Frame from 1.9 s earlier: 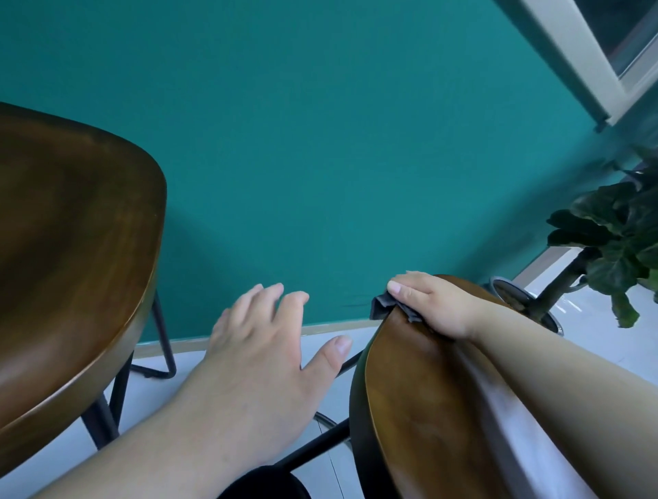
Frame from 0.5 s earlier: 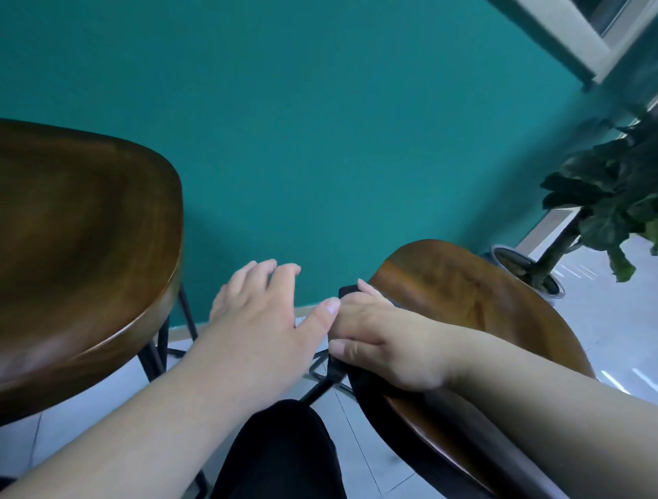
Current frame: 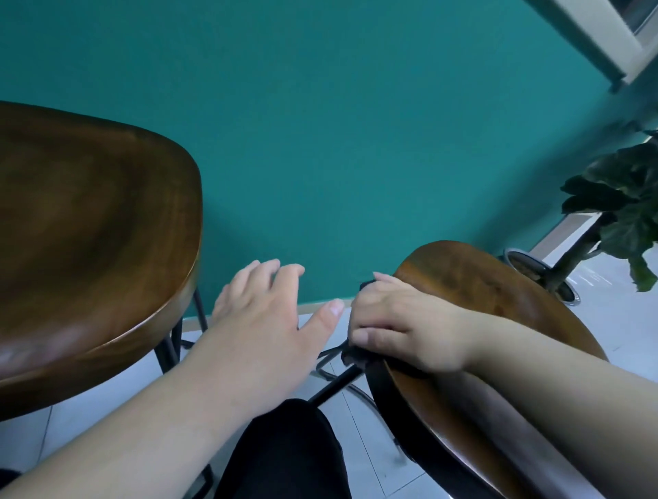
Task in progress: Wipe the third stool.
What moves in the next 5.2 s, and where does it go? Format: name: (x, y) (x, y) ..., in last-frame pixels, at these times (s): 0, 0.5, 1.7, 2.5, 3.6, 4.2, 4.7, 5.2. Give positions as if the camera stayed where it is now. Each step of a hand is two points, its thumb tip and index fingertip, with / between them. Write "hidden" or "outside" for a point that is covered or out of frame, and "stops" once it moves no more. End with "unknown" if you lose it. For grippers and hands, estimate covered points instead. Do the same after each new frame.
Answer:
dark gray cloth: (360, 334) (405, 258) (390, 278) (416, 386) outside outside outside (642, 417)
left hand: (334, 297)/(302, 260) (366, 283)/(335, 253) (371, 267)/(338, 241) (398, 308)/(359, 264) (502, 358)/(459, 310) (571, 397)/(506, 332) (605, 404)/(522, 334) (594, 382)/(519, 314)
right hand: (353, 331)/(365, 349) (402, 239)/(421, 263) (380, 253)/(393, 284) (426, 486)/(401, 445) outside outside/(630, 408) outside outside/(608, 383)

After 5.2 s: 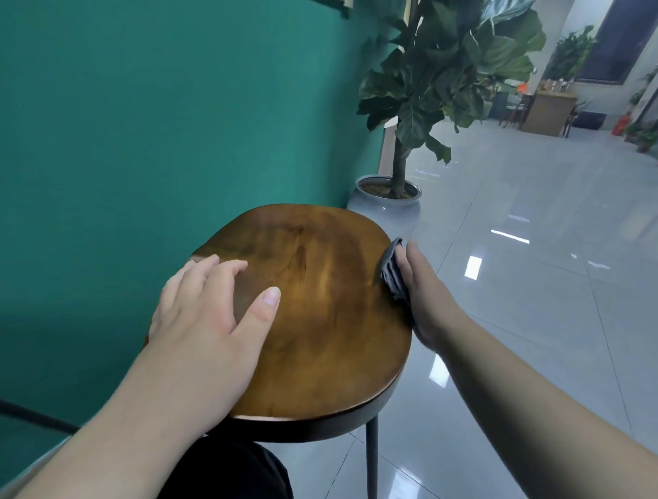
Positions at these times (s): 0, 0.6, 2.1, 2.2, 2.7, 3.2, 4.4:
dark gray cloth: (392, 273) (343, 222) (193, 261) (189, 269) (178, 319) (197, 394) (279, 317)
left hand: (265, 290)/(249, 257) (218, 246)/(202, 227) (26, 302)/(31, 268) (20, 303)/(29, 271) (39, 310)/(44, 272) (101, 333)/(86, 290) (154, 303)/(163, 307)
right hand: (400, 239)/(365, 263) (315, 186)/(330, 230) (143, 308)/(149, 318) (135, 322)/(136, 333) (89, 442)/(132, 392) (221, 463)/(141, 422) (309, 196)/(310, 205)

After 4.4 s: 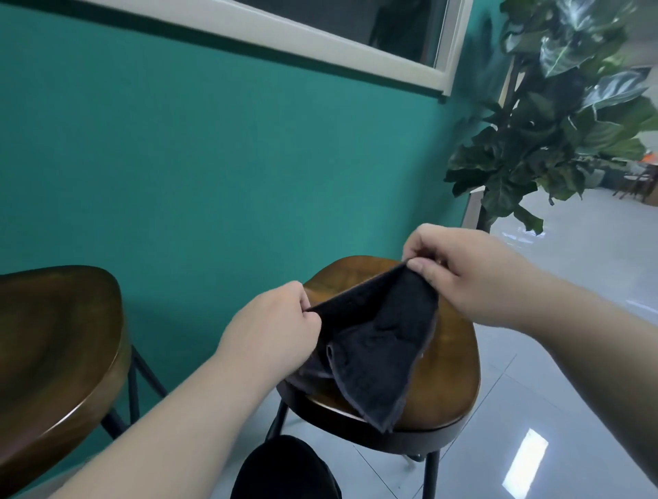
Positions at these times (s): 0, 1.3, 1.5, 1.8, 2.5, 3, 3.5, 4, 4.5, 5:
dark gray cloth: (378, 340) (393, 349) (382, 340) (379, 341) (377, 342) (405, 324) (417, 336) (409, 331) (417, 332) (417, 332)
left hand: (298, 314)/(302, 317) (312, 327)/(310, 331) (310, 306)/(310, 313) (324, 317)/(320, 316) (314, 304)/(318, 296) (318, 302)/(318, 294) (412, 290)/(412, 282) (413, 348)/(413, 321) (405, 391)/(411, 345) (382, 375)/(387, 337)
right hand: (411, 261)/(412, 267) (461, 315)/(453, 318) (435, 304)/(427, 309) (422, 319)/(423, 311) (394, 306)/(395, 297) (314, 336)/(309, 336) (456, 321)/(455, 324) (409, 341)/(402, 322) (443, 353)/(426, 322) (444, 342)/(447, 313)

